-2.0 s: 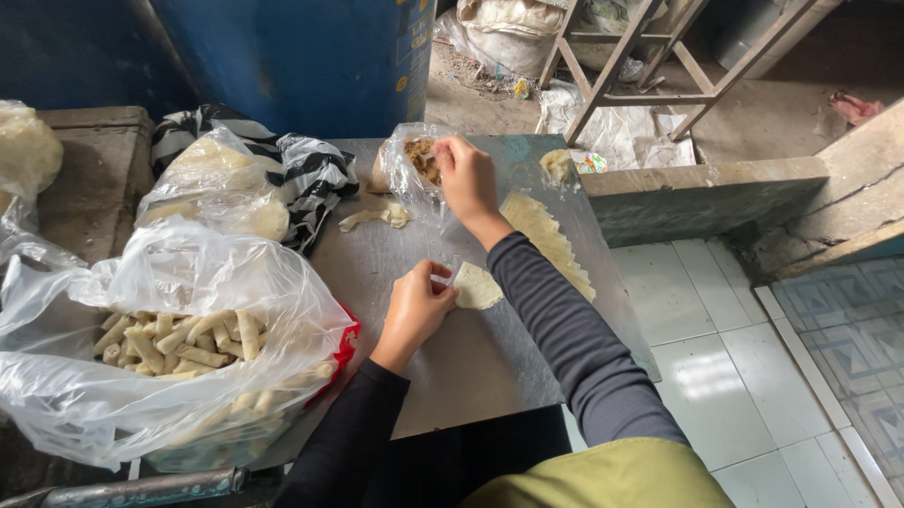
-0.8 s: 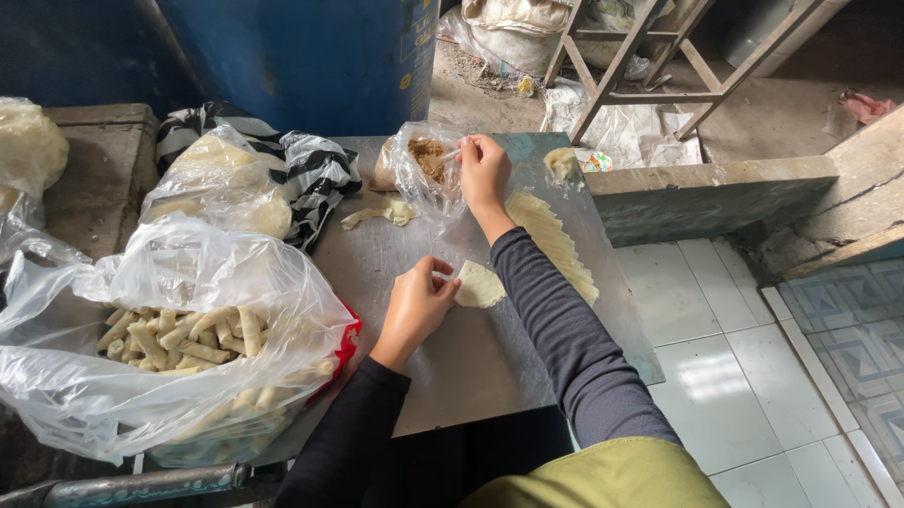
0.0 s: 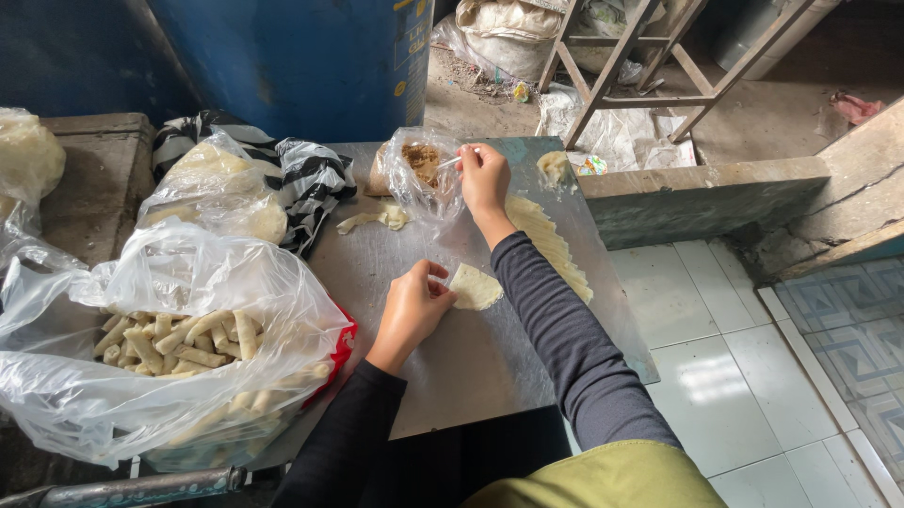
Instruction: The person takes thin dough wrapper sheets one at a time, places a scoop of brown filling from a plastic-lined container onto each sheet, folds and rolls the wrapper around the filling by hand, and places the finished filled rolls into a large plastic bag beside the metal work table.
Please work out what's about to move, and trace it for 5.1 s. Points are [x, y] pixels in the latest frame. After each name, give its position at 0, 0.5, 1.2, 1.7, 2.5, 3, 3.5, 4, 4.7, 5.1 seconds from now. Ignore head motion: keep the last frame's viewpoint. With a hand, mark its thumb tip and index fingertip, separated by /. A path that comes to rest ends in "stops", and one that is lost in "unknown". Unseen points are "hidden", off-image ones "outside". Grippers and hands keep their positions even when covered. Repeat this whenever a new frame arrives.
small plastic spoon: [448, 164] [472, 165] [491, 285] [497, 301] hidden hidden hidden hidden hidden hidden
left hand: [453, 295]/[441, 275] [447, 296]/[441, 277] [445, 300]/[438, 275] [448, 297]/[439, 275] [446, 292]/[449, 277] [465, 300]/[458, 284] [467, 302]/[459, 288] [468, 302]/[460, 288] [465, 296]/[460, 295] [473, 293]/[459, 283]
right hand: [463, 140]/[455, 148] [513, 150]/[505, 154] [524, 279]/[516, 277] [536, 316]/[524, 311] [482, 224]/[480, 212] [500, 298]/[506, 294] [500, 296]/[509, 283] [484, 302]/[480, 288] [479, 313]/[474, 298] [479, 288]/[481, 280]

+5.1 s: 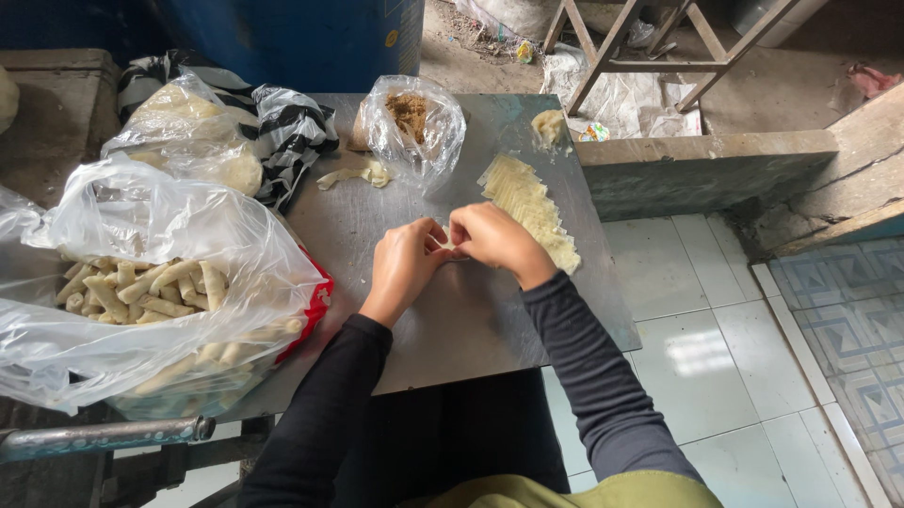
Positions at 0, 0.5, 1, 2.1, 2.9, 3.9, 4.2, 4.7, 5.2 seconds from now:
thin dough wrapper: [449, 244] [451, 240] [451, 240] [448, 228] [188, 257] hidden hidden hidden hidden
thin dough wrapper: hidden hidden hidden hidden [548, 262] [550, 263] [561, 240] [508, 205] [441, 242]
left hand: [453, 252]/[440, 242] [446, 251]/[442, 249] [445, 250]/[442, 247] [438, 211]/[426, 201] [169, 285]/[149, 294] [535, 253]/[530, 258] [531, 270]/[541, 261] [434, 227]/[439, 223] [412, 239]/[403, 227]
right hand: [460, 248]/[463, 240] [461, 247]/[462, 245] [459, 251]/[464, 244] [450, 207]/[461, 198] [577, 247]/[568, 238] [553, 270]/[551, 263] [576, 236]/[572, 236] [520, 188]/[519, 187] [446, 219]/[443, 210]

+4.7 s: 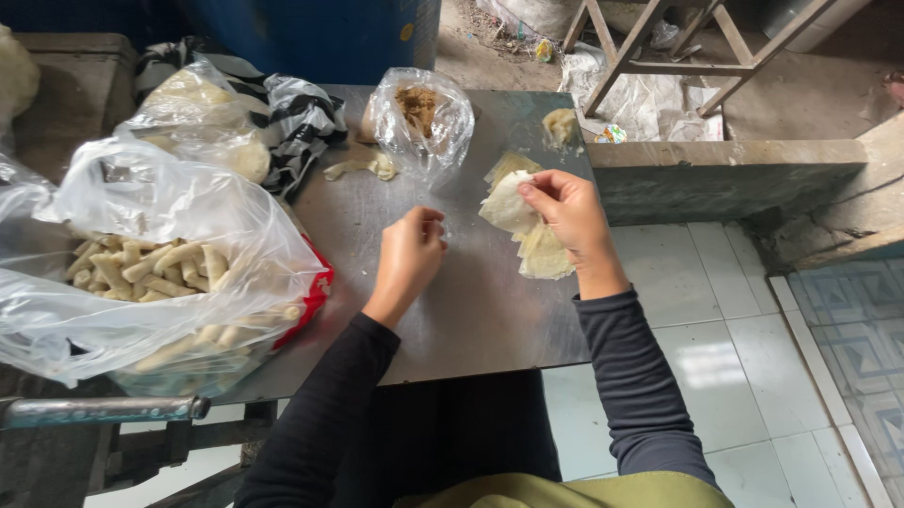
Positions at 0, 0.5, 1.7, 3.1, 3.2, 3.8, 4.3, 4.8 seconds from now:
small plastic spoon: hidden hidden [431, 116] [466, 246] [474, 245] hidden hidden hidden
thin dough wrapper: [510, 203] [442, 238] [442, 240] [443, 242] [443, 243] [447, 241] [446, 240] [438, 230]
left hand: [435, 222]/[441, 218] [412, 234]/[404, 221] [413, 238]/[404, 227] [415, 240]/[409, 227] [417, 236]/[409, 227] [428, 246]/[424, 238] [435, 267]/[432, 253] [426, 250]/[429, 249]
right hand: [523, 186]/[522, 185] [446, 215]/[443, 205] [455, 94]/[443, 100] [508, 261]/[492, 257] [517, 254]/[503, 247] [435, 176]/[444, 134] [465, 245]/[472, 241] [445, 260]/[441, 244]

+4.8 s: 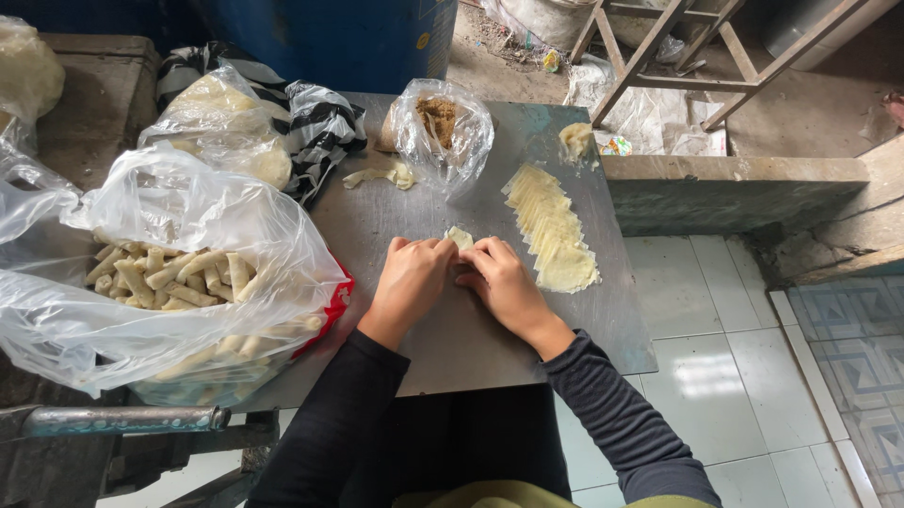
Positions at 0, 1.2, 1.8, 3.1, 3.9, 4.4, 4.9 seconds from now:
thin dough wrapper: hidden hidden hidden [565, 272] [595, 243] [463, 256] [475, 254]
left hand: [446, 262]/[449, 262] [453, 258]/[451, 256] [454, 246]/[451, 245] [196, 285]/[158, 270] [543, 290]/[546, 288] [448, 227]/[446, 233] [450, 253]/[441, 236]
right hand: [466, 273]/[462, 257] [469, 254]/[473, 247] [468, 246]/[472, 241] [579, 268]/[585, 262] [616, 231]/[615, 229] [470, 232]/[463, 231] [433, 164]/[445, 135]

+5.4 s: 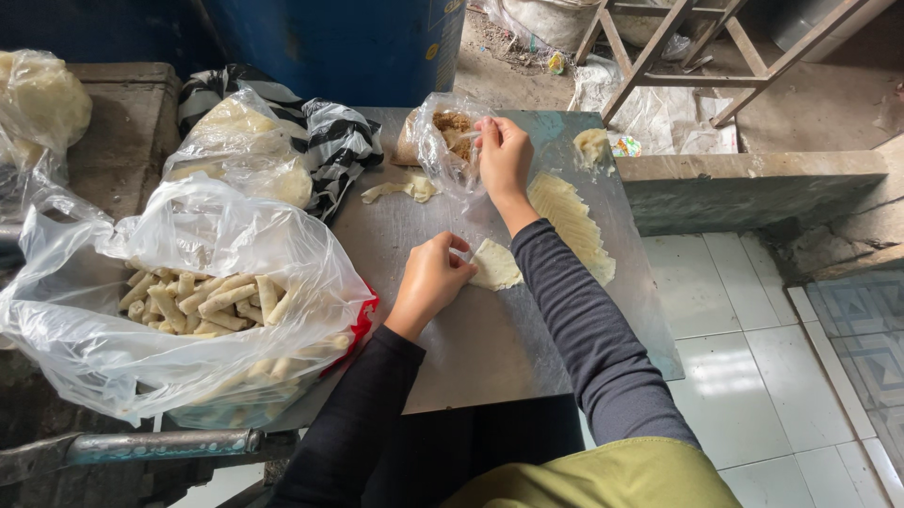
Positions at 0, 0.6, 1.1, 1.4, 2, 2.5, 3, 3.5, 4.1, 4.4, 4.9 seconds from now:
small plastic spoon: [465, 135] [505, 157] [510, 265] [504, 278] [512, 184] [446, 135] stops
left hand: [472, 268]/[462, 248] [468, 271]/[464, 250] [472, 271]/[467, 248] [473, 270]/[465, 248] [479, 260]/[469, 248] [482, 270]/[481, 252] [490, 272]/[488, 257] [491, 294]/[486, 276] [491, 265]/[490, 254] [488, 265]/[486, 265] [488, 263]/[481, 258]
right hand: [485, 114]/[474, 124] [559, 151]/[544, 156] [549, 271]/[536, 265] [547, 298]/[531, 289] [560, 199]/[548, 192] [512, 221]/[518, 204] [522, 270]/[528, 263] [504, 284]/[499, 272] [498, 259]/[500, 253] [500, 263]/[504, 257] [498, 255]/[506, 249]

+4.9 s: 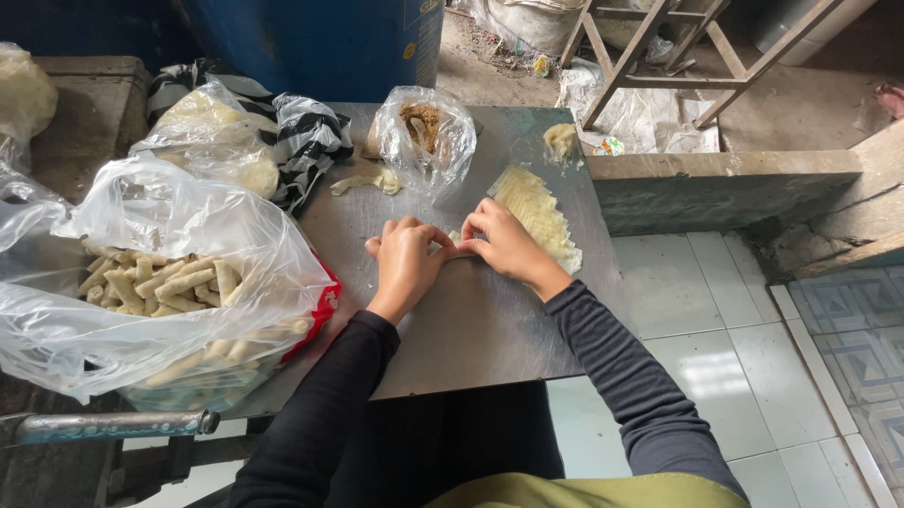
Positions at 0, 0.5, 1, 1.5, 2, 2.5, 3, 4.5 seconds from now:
thin dough wrapper: [458, 246] [456, 241] [458, 236] [451, 222] [235, 243] hidden hidden hidden
thin dough wrapper: hidden hidden hidden hidden [546, 267] [553, 267] [552, 269] [470, 254]
left hand: [451, 252]/[445, 248] [449, 242]/[440, 239] [447, 234]/[438, 233] [455, 232]/[442, 222] [213, 282]/[203, 276] [474, 301]/[510, 296] [504, 281]/[510, 272] [446, 253]/[439, 240]
right hand: [462, 245]/[470, 239] [462, 236]/[472, 234] [465, 230]/[473, 227] [502, 197]/[507, 195] [562, 270]/[563, 263] [591, 268]/[564, 259] [589, 263]/[579, 263] [471, 163]/[482, 141]

